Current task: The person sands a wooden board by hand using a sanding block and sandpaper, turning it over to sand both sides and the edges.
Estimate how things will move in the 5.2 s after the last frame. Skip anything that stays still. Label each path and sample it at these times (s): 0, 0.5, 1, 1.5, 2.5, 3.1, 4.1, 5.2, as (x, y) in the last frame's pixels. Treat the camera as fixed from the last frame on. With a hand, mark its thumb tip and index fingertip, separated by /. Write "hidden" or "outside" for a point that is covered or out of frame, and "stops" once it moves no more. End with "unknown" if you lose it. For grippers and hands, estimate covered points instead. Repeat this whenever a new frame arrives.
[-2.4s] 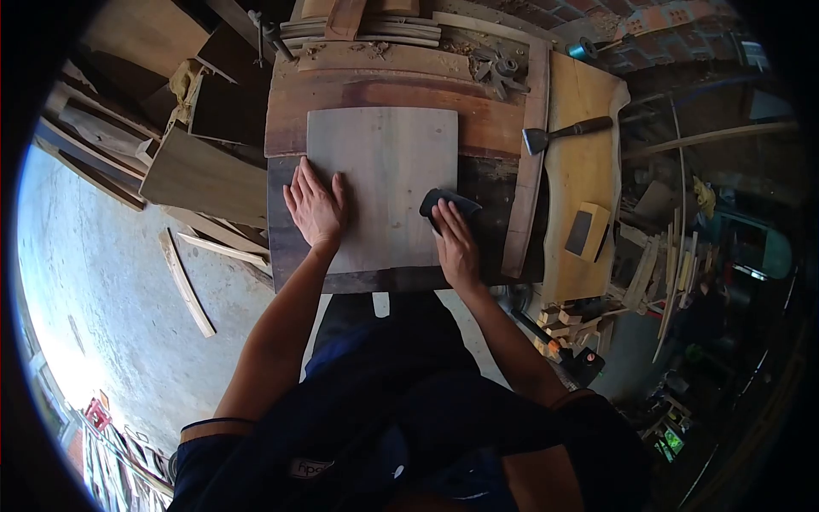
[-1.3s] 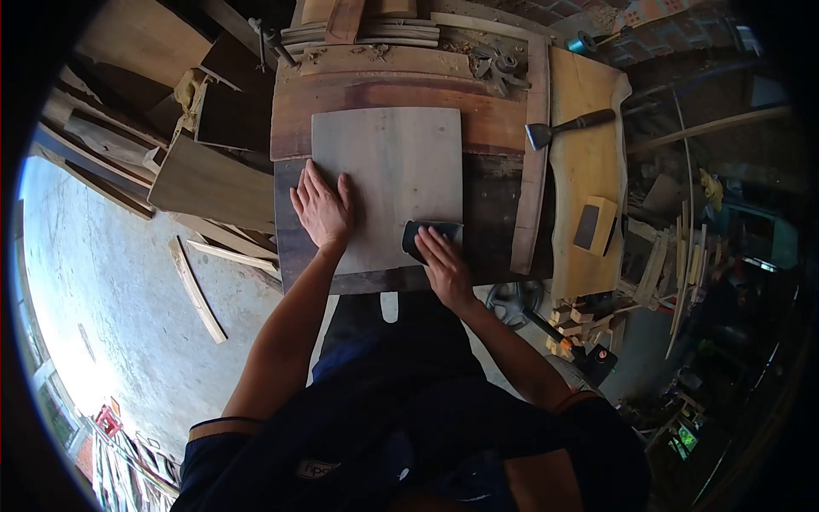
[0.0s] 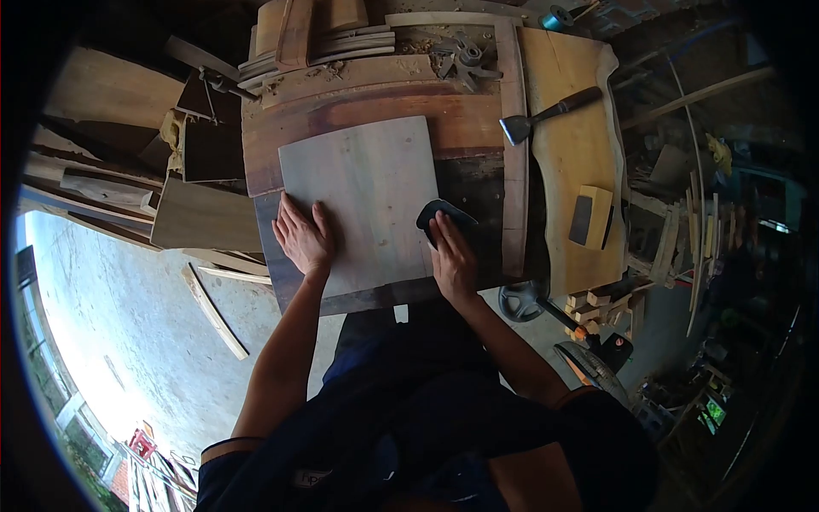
dark folded sandpaper: (444, 220) (459, 222) (449, 246) (337, 163) (312, 237) (327, 266) (347, 233) (440, 148)
right hand: (435, 248)/(434, 218) (439, 243)/(448, 222) (430, 261)/(442, 245) (322, 189)/(325, 167) (316, 263)/(302, 241) (331, 289)/(318, 268) (342, 259)/(335, 235) (418, 169)/(427, 149)

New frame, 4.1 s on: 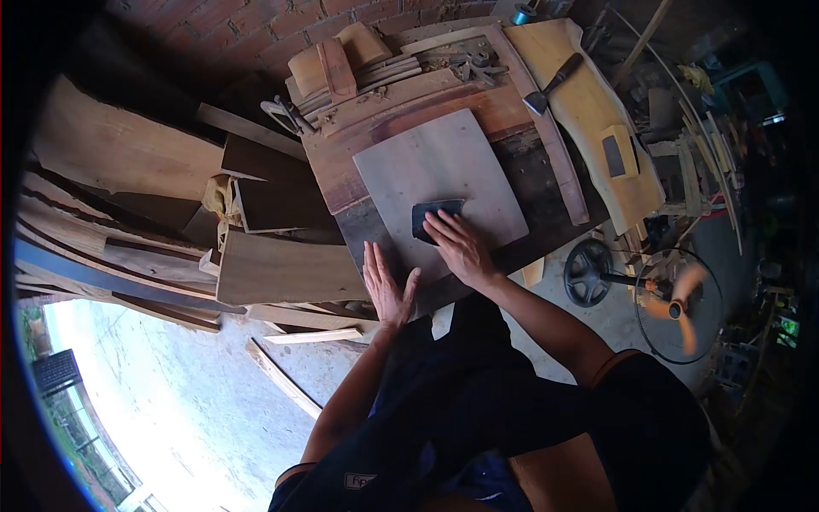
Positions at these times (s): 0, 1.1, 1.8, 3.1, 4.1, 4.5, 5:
dark folded sandpaper: (436, 219) (522, 101) (543, 182) (503, 157) (466, 128) (447, 102) (414, 86)
left hand: (424, 269)/(373, 239) (410, 190)/(388, 169) (409, 190)/(386, 170) (408, 190)/(386, 169) (407, 192)/(384, 170) (404, 192)/(360, 181) (407, 198)/(363, 191)
right hand: (437, 246)/(426, 223) (479, 150)/(480, 132) (524, 231)/(530, 215) (500, 214)/(492, 187) (472, 184)/(464, 157) (457, 144)/(451, 126) (418, 134)/(411, 125)

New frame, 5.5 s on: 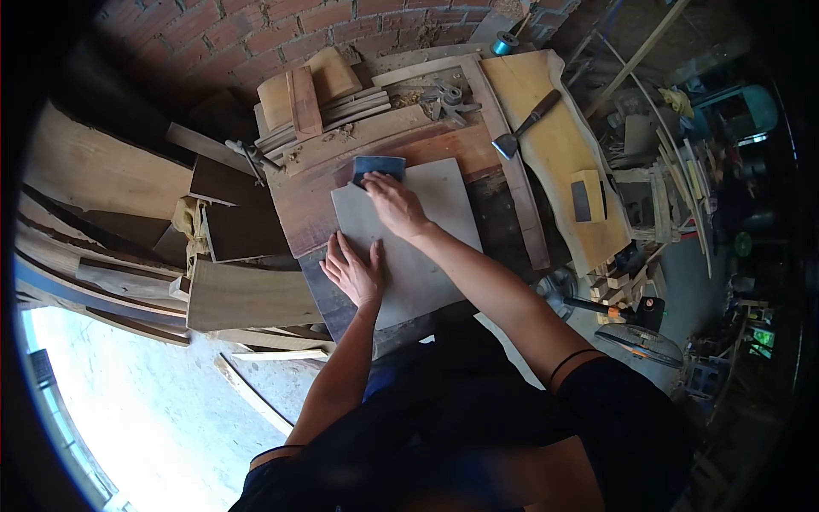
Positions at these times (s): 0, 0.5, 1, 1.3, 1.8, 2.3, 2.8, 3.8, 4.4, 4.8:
square wooden board: (409, 243) (409, 243) (409, 243) (404, 235) (417, 210) (399, 163) (400, 166) (366, 163) (358, 156) (356, 156)
dark folded sandpaper: (379, 172) (379, 182) (542, 217) (545, 238) (545, 238) (545, 238) (545, 238) (508, 197) (342, 227) (325, 260)
left hand: (377, 243)/(336, 232) (378, 241)/(338, 229) (378, 243)/(337, 232) (377, 243)/(337, 231) (379, 241)/(356, 231) (441, 273)/(404, 237) (426, 259)/(403, 210) (399, 259)/(370, 218) (392, 266)/(380, 248) (375, 266)/(369, 250)
right hand: (375, 193)/(367, 180) (362, 201)/(357, 190) (490, 237)/(501, 209) (471, 254)/(487, 240) (468, 228)/(467, 223) (416, 192)/(423, 162) (423, 170)/(429, 173) (496, 213)/(501, 207) (381, 235)/(352, 226) (366, 279)/(344, 268)

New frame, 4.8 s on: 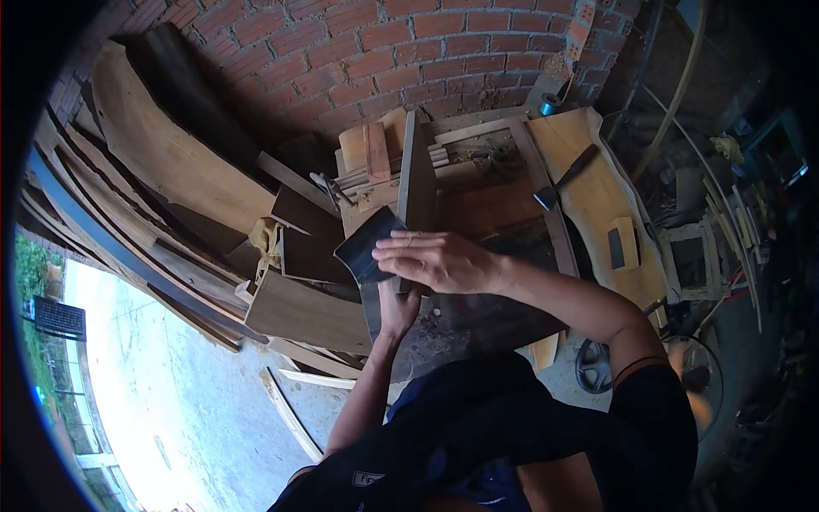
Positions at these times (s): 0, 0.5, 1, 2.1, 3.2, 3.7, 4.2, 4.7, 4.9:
square wooden board: (415, 198) (419, 209) (418, 212) (430, 187) (422, 211) (417, 212) (417, 217) (427, 200) (423, 199)
dark folded sandpaper: (370, 244) (413, 150) (419, 122) (383, 235) (430, 119) (428, 115) (419, 141) (492, 124) (538, 213)
left hand: (417, 282)/(414, 270) (414, 271)/(410, 255) (413, 266)/(409, 260) (411, 271)/(409, 261) (414, 263)/(411, 258) (410, 269)/(408, 260) (410, 263)/(407, 256) stops
right hand: (401, 274)/(386, 264) (428, 178)/(416, 169) (434, 147)/(421, 134) (409, 266)/(387, 261) (432, 141)/(424, 131) (428, 138)/(427, 132) (413, 172)/(410, 165) (484, 131)/(488, 122) (523, 222)/(527, 217)

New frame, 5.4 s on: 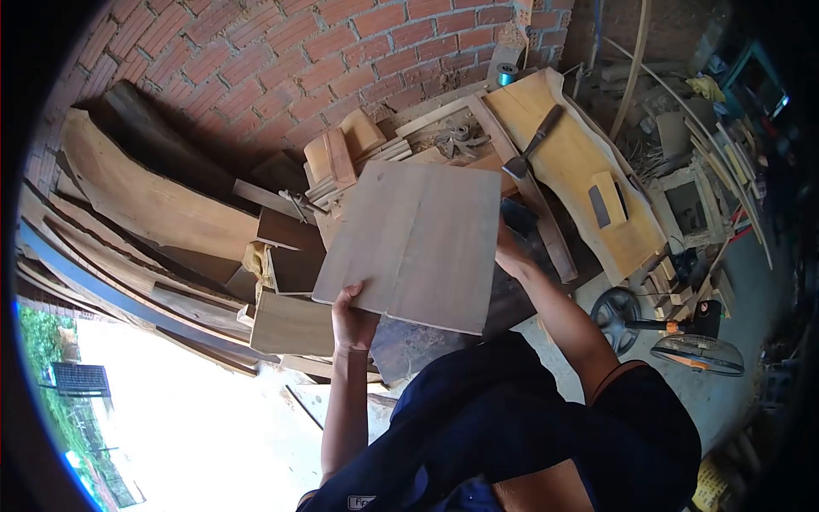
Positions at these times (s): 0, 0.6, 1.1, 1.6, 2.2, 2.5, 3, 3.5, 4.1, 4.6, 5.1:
square wooden board: (413, 243) (403, 228) (389, 208) (390, 200) (386, 190) (384, 193) (378, 204) (386, 203) (388, 197) (378, 208) (378, 210)
dark folded sandpaper: (517, 214) (517, 214) (517, 214) (508, 208) (505, 185) (402, 97) (372, 120) (388, 114) (339, 175) (345, 163) (336, 179)
left hand: (354, 285)/(356, 265) (360, 276)/(387, 265) (342, 273)/(344, 274) (352, 246)/(350, 235) (357, 230)/(349, 214) (356, 230)/(353, 219) (357, 232)/(353, 219) (359, 234)/(351, 217) (361, 236)/(357, 222) stops
right hand: (472, 224)/(482, 199) (448, 191)/(448, 153) (432, 164)/(432, 144) (479, 226)/(495, 190) (504, 205)/(511, 195) (420, 120)/(419, 105) (399, 145)/(392, 131) (409, 136)/(402, 126) (368, 198)/(354, 183) (377, 185)/(367, 172) (370, 200)/(357, 184)

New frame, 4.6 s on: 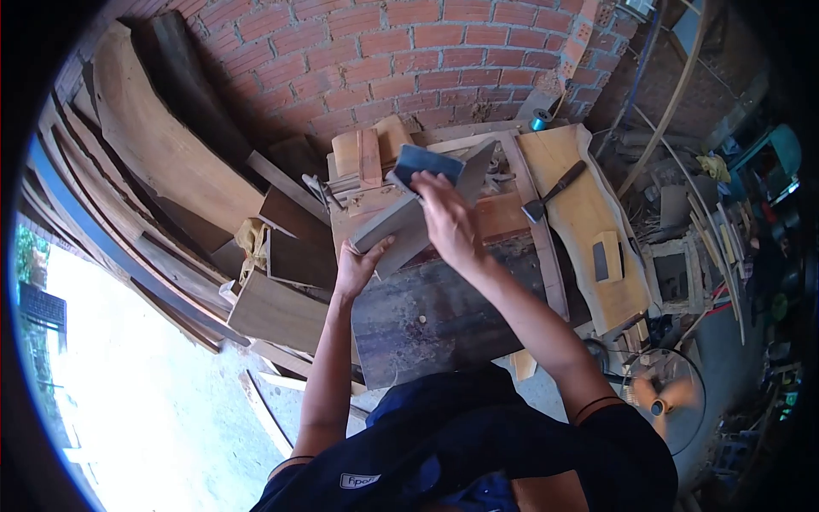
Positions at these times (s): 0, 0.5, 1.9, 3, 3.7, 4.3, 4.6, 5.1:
square wooden board: (413, 218) (413, 220) (429, 211) (433, 209) (428, 213) (432, 270) stops
dark folded sandpaper: (426, 169) (417, 181) (496, 131) (539, 161) (531, 264) (525, 264) stops
left hand: (392, 240)/(388, 229) (390, 241)/(389, 226) (394, 243)/(387, 222) (394, 240)/(389, 225) (397, 243)/(384, 227) (398, 305)/(399, 301) (395, 308)/(402, 308) (385, 319)/(383, 312)
right hand: (426, 197)/(420, 181) (417, 209)/(409, 190) (486, 147)/(484, 134) (530, 166)/(534, 158) (519, 275)/(521, 266) stops

